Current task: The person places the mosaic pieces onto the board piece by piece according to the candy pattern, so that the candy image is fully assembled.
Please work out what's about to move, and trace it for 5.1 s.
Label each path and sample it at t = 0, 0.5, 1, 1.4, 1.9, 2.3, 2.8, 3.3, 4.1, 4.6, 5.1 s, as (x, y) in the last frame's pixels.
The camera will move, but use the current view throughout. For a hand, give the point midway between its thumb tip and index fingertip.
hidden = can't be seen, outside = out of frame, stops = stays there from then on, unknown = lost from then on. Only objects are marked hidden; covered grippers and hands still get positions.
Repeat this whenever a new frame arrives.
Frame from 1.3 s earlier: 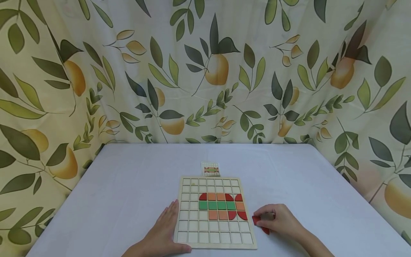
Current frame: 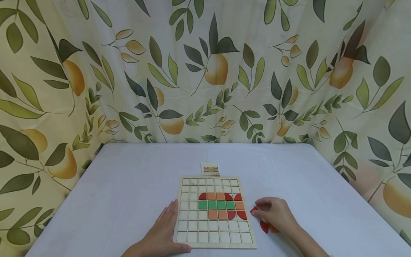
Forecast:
red quarter-circle mosaic piece: (254, 210) (255, 210) (252, 208) (241, 206) (227, 207) (214, 209) (206, 211) (203, 213) stops
right hand: (259, 209) (260, 210) (258, 207) (248, 206) (232, 206) (220, 208) (212, 211) (208, 214) (208, 214) (208, 214) (213, 212)

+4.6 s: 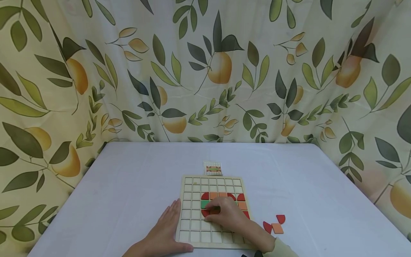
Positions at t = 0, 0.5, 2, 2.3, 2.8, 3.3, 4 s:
right hand: (211, 214) (215, 212) (261, 212) (270, 211) (281, 212) stops

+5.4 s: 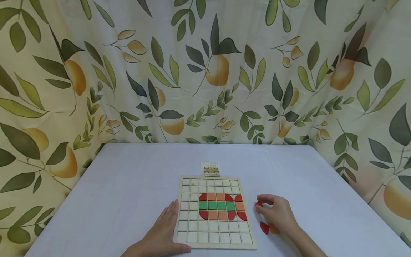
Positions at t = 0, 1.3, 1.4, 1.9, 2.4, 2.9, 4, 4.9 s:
red quarter-circle mosaic piece: (259, 204) (231, 194) (230, 194) (224, 193) (218, 193) (208, 194) (197, 195) (194, 195)
right hand: (262, 202) (235, 193) (234, 192) (227, 192) (221, 192) (212, 193) (200, 194) (197, 195)

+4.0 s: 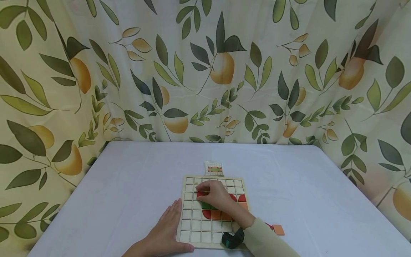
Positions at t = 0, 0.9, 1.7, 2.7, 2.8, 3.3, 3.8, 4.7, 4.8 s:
right hand: (204, 193) (200, 194) (206, 189) (230, 195) (233, 196) (245, 197) (257, 203) (275, 217) (276, 217)

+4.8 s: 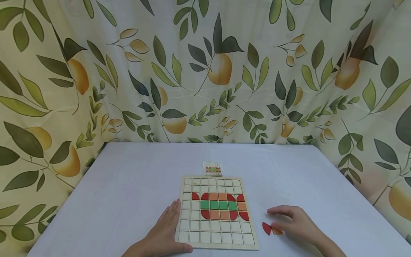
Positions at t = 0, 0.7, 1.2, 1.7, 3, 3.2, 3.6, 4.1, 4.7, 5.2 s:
orange square mosaic piece: (277, 231) (277, 229) (277, 227) (271, 218) (241, 204) (237, 202) (229, 198) (218, 198) (208, 197) (203, 199)
right hand: (274, 217) (281, 227) (281, 227) (276, 217) (245, 203) (241, 201) (234, 197) (225, 197) (215, 197) (209, 198)

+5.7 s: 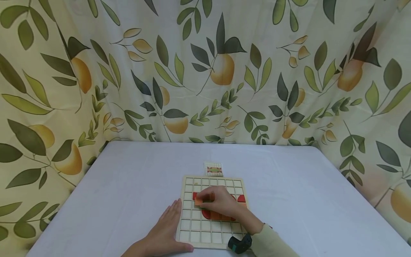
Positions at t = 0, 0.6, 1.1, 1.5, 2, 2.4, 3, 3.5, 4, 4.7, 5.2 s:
right hand: (204, 202) (203, 204) (202, 205) (202, 204) (216, 206) (231, 204) (247, 210) (261, 215) (271, 226) (273, 227) (270, 221)

